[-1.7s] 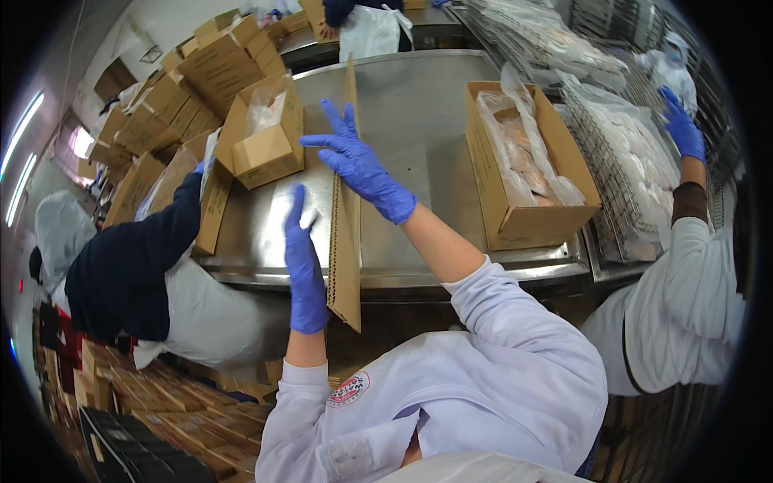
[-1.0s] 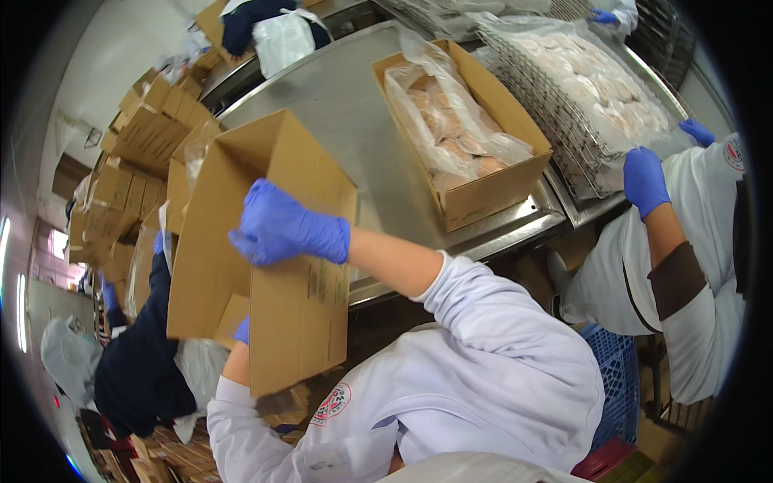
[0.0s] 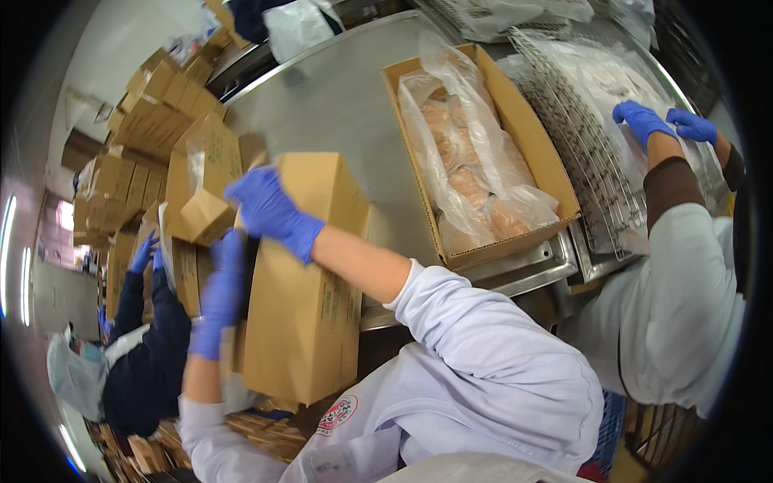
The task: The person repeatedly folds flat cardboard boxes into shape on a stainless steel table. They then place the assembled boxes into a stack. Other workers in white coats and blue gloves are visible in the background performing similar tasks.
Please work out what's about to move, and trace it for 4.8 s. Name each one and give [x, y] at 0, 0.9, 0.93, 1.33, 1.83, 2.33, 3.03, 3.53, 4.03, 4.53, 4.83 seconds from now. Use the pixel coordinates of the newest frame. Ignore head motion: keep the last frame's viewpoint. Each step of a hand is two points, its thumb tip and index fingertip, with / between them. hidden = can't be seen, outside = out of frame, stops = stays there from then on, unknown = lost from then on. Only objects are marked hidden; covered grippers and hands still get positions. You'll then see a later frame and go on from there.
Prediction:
cardboard box with green print: [296, 278] [295, 411] [341, 417] [445, 220] [449, 147] [429, 149] [490, 133] stops
cardboard box with green print: hidden hidden hidden hidden hidden hidden [344, 378] [285, 383] [251, 271] [241, 283] [239, 264]
left hand: [236, 265]/[231, 238] [274, 278]/[316, 248] [312, 274]/[361, 247] [487, 283]/[496, 308] [372, 336]/[380, 363] [357, 384]/[331, 389] [364, 386]/[350, 369] [263, 385]/[254, 363] [249, 307]/[199, 251] [290, 334]/[271, 311] [202, 337]/[204, 324]
right hand: [244, 213]/[237, 204] outside outside [508, 187]/[512, 106] [430, 112]/[419, 71] [429, 68]/[399, 27] [455, 83]/[449, 44] [332, 356]/[288, 270] [290, 180]/[304, 160] [336, 230]/[339, 216] [347, 221]/[325, 181]

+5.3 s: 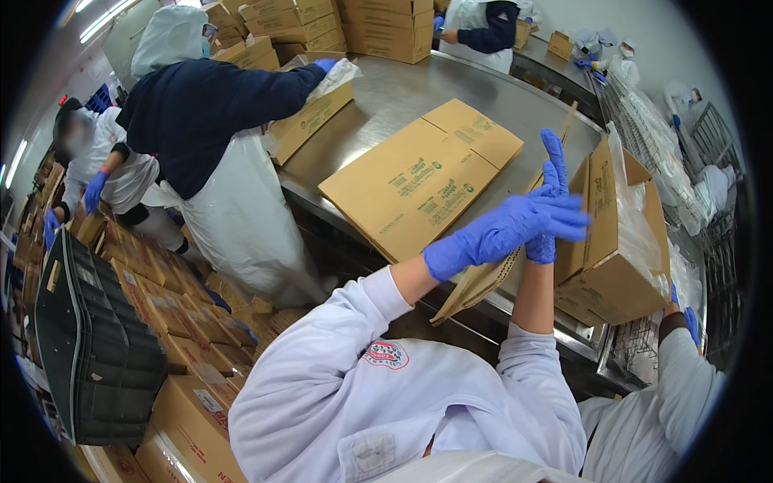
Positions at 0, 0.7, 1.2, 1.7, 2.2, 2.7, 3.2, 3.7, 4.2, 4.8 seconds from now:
cardboard box with green print: [507, 229] [506, 178] [514, 179] [508, 190] [535, 175] [655, 213] [644, 210] [641, 228] stops
cardboard box with green print: [420, 179] [420, 179] [420, 179] [420, 179] [420, 179] [420, 179] [421, 172] [423, 129] [493, 271] [557, 244]
left hand: [546, 224]/[570, 223] [518, 178]/[512, 169] [555, 145]/[566, 127] [522, 142]/[510, 141] [466, 218]/[446, 150] [573, 341]/[571, 333] [426, 214]/[422, 190] [393, 94]/[401, 86] [461, 256]/[457, 253] [460, 275]/[449, 264]
right hand: [550, 172]/[539, 162] [574, 150]/[565, 163] [576, 167]/[573, 172] [555, 156]/[559, 143] [592, 229]/[623, 199] [677, 228]/[692, 190] [634, 176]/[641, 147] [626, 176]/[625, 138] [544, 189]/[522, 181] [558, 198]/[552, 212]

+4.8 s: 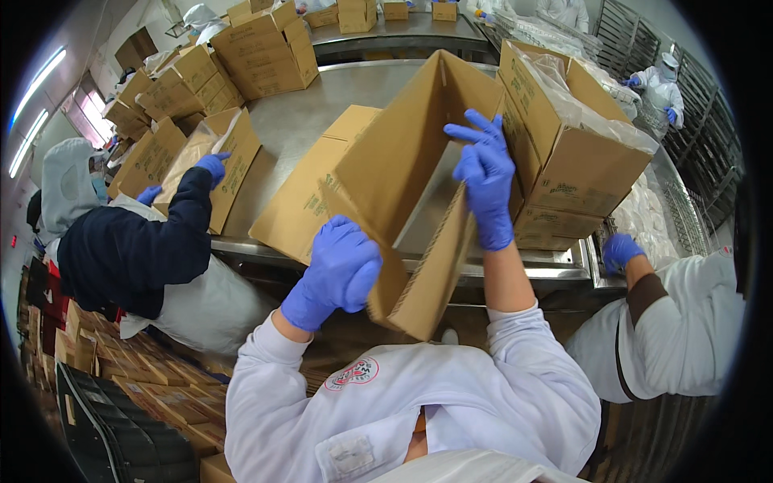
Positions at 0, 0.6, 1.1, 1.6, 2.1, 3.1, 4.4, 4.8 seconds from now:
cardboard box with green print: [411, 199] [470, 175] [433, 183] [419, 171] [510, 87] [570, 101] [596, 125] [596, 125]
cardboard box with green print: [302, 193] [302, 193] [302, 193] [302, 193] [302, 193] [346, 196] [443, 209] [391, 188]
left hand: [383, 264]/[378, 258] [452, 99]/[463, 73] [347, 112]/[354, 66] [415, 257]/[380, 196] [405, 59]/[443, 24] [373, 215]/[359, 196] [403, 283]/[431, 233] [432, 201]/[421, 202]
right hand: [465, 149]/[464, 166] [447, 130]/[449, 137] [409, 153]/[417, 160] [452, 220]/[452, 215] unknown

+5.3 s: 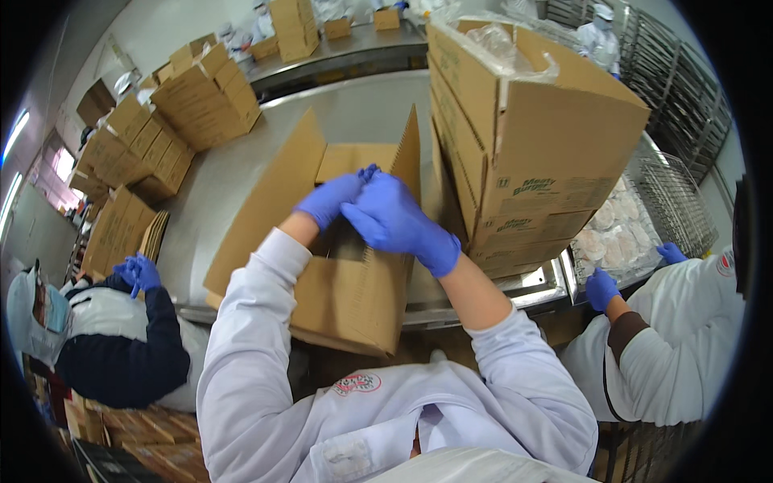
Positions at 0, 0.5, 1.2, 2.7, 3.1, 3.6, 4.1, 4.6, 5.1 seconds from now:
open cardboard box of bagged patties: [507, 263] [507, 263] [507, 263] [507, 263] [507, 263] [507, 263] [478, 249] [412, 272] [420, 219]
cardboard box with green print: [513, 248] [513, 248] [513, 248] [513, 248] [513, 248] [513, 248] [497, 219] [423, 241] [422, 189]
cardboard box with green print: [513, 221] [513, 221] [513, 221] [513, 221] [513, 221] [513, 221] [523, 183] [442, 198] [413, 152]
cardboard box with green print: [537, 121] [537, 121] [537, 121] [537, 121] [537, 121] [537, 121] [546, 140] [451, 131] [409, 103]
cardboard box with green print: [332, 235] [327, 259] hidden [536, 70] [542, 56] [540, 77] [570, 65] [464, 45] [406, 38]
cardboard box with green print: [248, 264] [248, 264] [248, 264] [248, 264] [257, 256] [205, 245] hidden hidden hidden
left hand: [366, 196]/[370, 186] [364, 293]/[309, 247] [265, 47]/outside [361, 258]/[331, 209] [280, 270]/[275, 246] [177, 244]/[164, 230] unknown
right hand: [347, 211]/[365, 221] [412, 156]/[420, 148] unknown

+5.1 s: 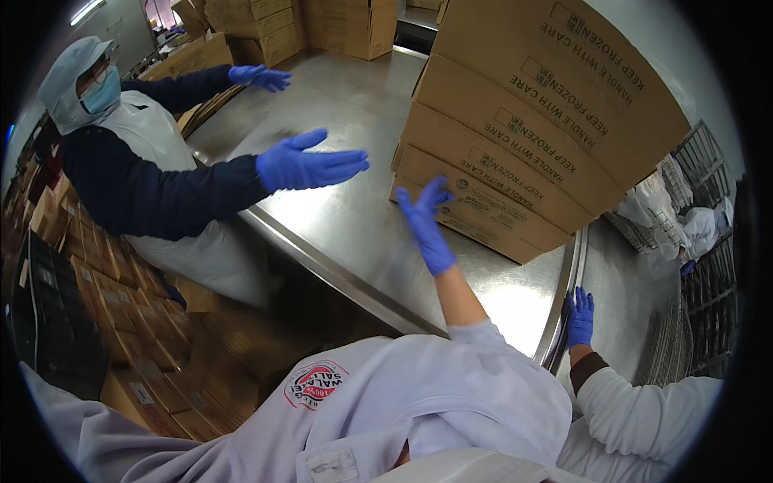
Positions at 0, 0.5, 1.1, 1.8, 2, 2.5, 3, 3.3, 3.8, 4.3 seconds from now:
open cardboard box of bagged patties: [471, 223] [467, 209] [455, 217] [352, 90] stops
cardboard box with green print: [489, 199] [493, 179] [477, 178] [365, 51] stops
cardboard box with green print: [501, 163] [522, 145] [504, 143] [346, 45] stops
cardboard box with green print: [525, 121] [553, 106] [530, 105] outside stops
cardboard box with green print: [562, 66] [589, 51] [570, 47] outside stops
cardboard box with green print: hidden hidden hidden [505, 41] [472, 106] [446, 150] [435, 154] [424, 128] [418, 103] [476, 83]
left hand: [439, 188]/[427, 166] [469, 200]/[458, 176] [449, 200]/[439, 175] outside [430, 60]/[420, 59] [397, 150]/[383, 148] [388, 146]/[362, 119] [356, 158]/[326, 132] [400, 170]/[414, 143] [473, 148]/[482, 117]
right hand: [422, 203]/[465, 194] [592, 241]/[597, 225] [562, 303]/[568, 276] [558, 141]/[514, 107] [544, 166]/[523, 154] [486, 157]/[486, 154] [458, 181]/[459, 179] [437, 151]/[443, 150] [440, 124]/[440, 126] [512, 67]/[487, 64]

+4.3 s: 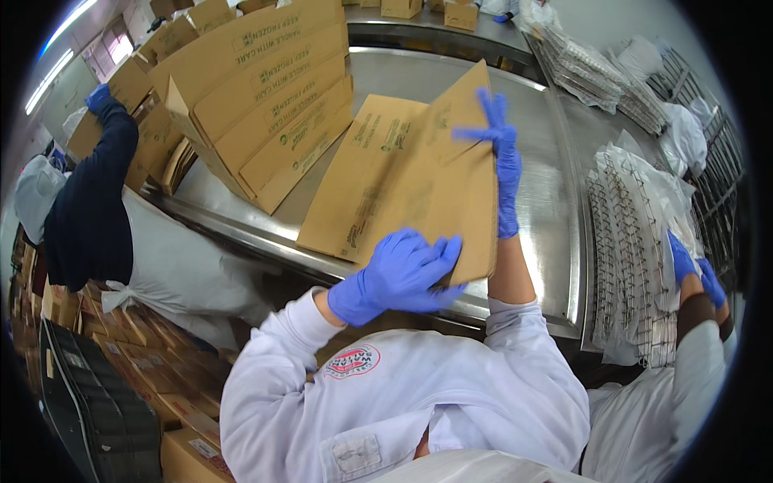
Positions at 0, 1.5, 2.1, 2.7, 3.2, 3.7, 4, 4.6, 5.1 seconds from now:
cardboard box with green print: [447, 187] [523, 214] [478, 214] [556, 231] [552, 210] [570, 230] [545, 236] outside outside
left hand: [447, 283]/[456, 250] [493, 167]/[493, 162] [452, 264]/[445, 218] [499, 232]/[492, 205] [526, 281]/[531, 216] [528, 284]/[535, 216] [528, 281]/[528, 210] [489, 177]/[479, 151] [219, 200]/[235, 203]
right hand: [496, 133]/[460, 127] [498, 177]/[506, 187] [508, 248]/[492, 239] [523, 197]/[533, 183] [576, 230]/[607, 217] [594, 273]/[626, 281] [593, 277]/[613, 276] [394, 150]/[409, 79] [226, 259]/[214, 226]

